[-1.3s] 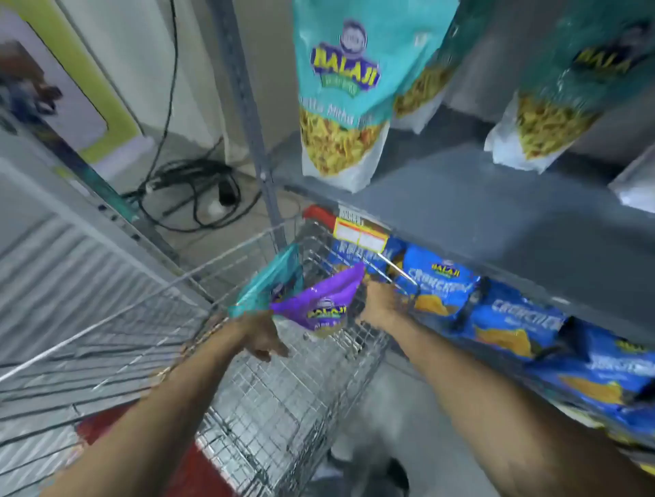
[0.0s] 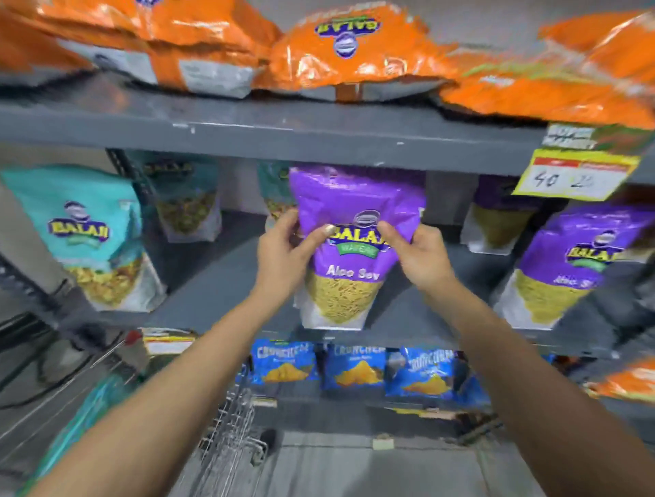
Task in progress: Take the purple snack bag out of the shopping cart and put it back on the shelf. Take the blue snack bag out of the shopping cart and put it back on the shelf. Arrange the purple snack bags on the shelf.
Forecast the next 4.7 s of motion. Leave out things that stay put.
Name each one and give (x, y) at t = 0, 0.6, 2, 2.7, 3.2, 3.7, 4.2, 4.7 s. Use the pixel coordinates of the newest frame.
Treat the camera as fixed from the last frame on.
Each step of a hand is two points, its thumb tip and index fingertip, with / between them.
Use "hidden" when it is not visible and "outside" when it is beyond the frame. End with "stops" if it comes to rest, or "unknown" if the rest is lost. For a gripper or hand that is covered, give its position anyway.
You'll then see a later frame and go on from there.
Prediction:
purple Balaji Aloo Sev snack bag: (353, 246) (422, 232) (423, 247) (423, 247) (423, 247) (423, 247) (423, 247) (427, 234)
teal-blue Balaji Khatta Mitha snack bag: (77, 428) (77, 428) (94, 404) (275, 226) (284, 224) (268, 240) (260, 241) (255, 241)
left hand: (330, 227)/(322, 221) (388, 228)/(370, 222) (26, 376)/(27, 410) (240, 200)/(240, 194) (258, 246)/(244, 231) (245, 300)/(240, 276) (244, 291)/(212, 271) (396, 292)/(368, 267)
right hand: (381, 228)/(377, 235) (433, 235)/(457, 224) (117, 383)/(126, 367) (283, 215)/(295, 209) (296, 248)/(320, 233) (260, 310)/(282, 278) (287, 307)/(321, 274) (419, 301)/(450, 277)

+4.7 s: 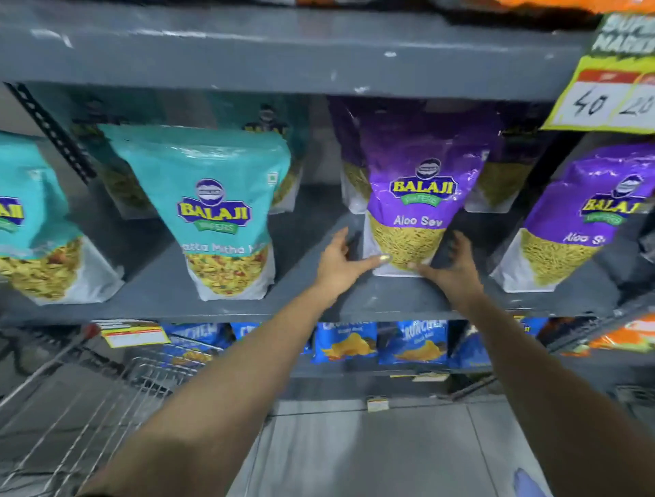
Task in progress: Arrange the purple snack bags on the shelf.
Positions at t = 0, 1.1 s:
purple Balaji Aloo Sev snack bag: (420, 192) (408, 208)
left hand: (386, 261)/(353, 234) (364, 191)/(351, 180)
right hand: (412, 269)/(445, 240) (475, 181)/(467, 180)

